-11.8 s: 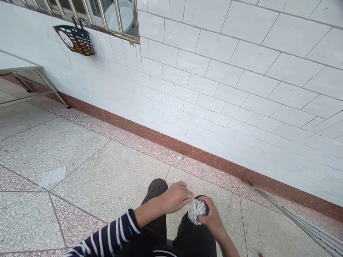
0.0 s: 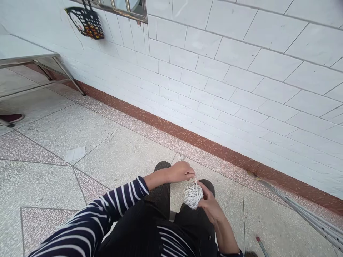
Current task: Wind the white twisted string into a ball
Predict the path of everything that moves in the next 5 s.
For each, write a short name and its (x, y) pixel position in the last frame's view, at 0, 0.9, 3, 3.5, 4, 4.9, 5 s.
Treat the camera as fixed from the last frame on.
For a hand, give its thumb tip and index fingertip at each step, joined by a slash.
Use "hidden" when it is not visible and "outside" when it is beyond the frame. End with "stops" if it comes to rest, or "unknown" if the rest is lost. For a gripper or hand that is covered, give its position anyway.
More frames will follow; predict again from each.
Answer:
ball of white twisted string: (193, 194) (202, 181) hidden hidden (210, 181) (194, 202) (198, 197)
left hand: (194, 176)/(188, 180) (188, 185)/(184, 188) (184, 196)/(179, 199) unknown
right hand: (197, 200)/(195, 182) (200, 187)/(202, 175) unknown

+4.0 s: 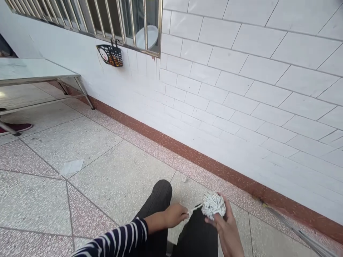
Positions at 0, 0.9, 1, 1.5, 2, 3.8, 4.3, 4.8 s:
ball of white twisted string: (213, 205) (197, 229) (201, 224) (201, 214) (194, 227) hidden (200, 212) (189, 230)
right hand: (212, 209)/(217, 195) (199, 242)/(199, 214) (205, 233)/(205, 211) (199, 217)/(204, 206) (201, 241)/(199, 214) unknown

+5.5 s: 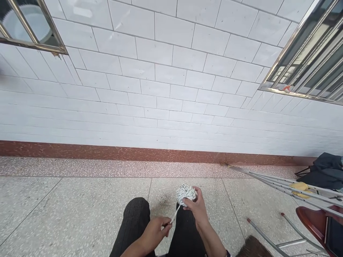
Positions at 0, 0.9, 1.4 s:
ball of white twisted string: (186, 195) (180, 211) (176, 224)
left hand: (171, 225)/(165, 237) (170, 215)/(166, 228) (168, 220)/(165, 227)
right hand: (184, 198)/(190, 187) (183, 219)/(182, 201) (179, 230)/(180, 215)

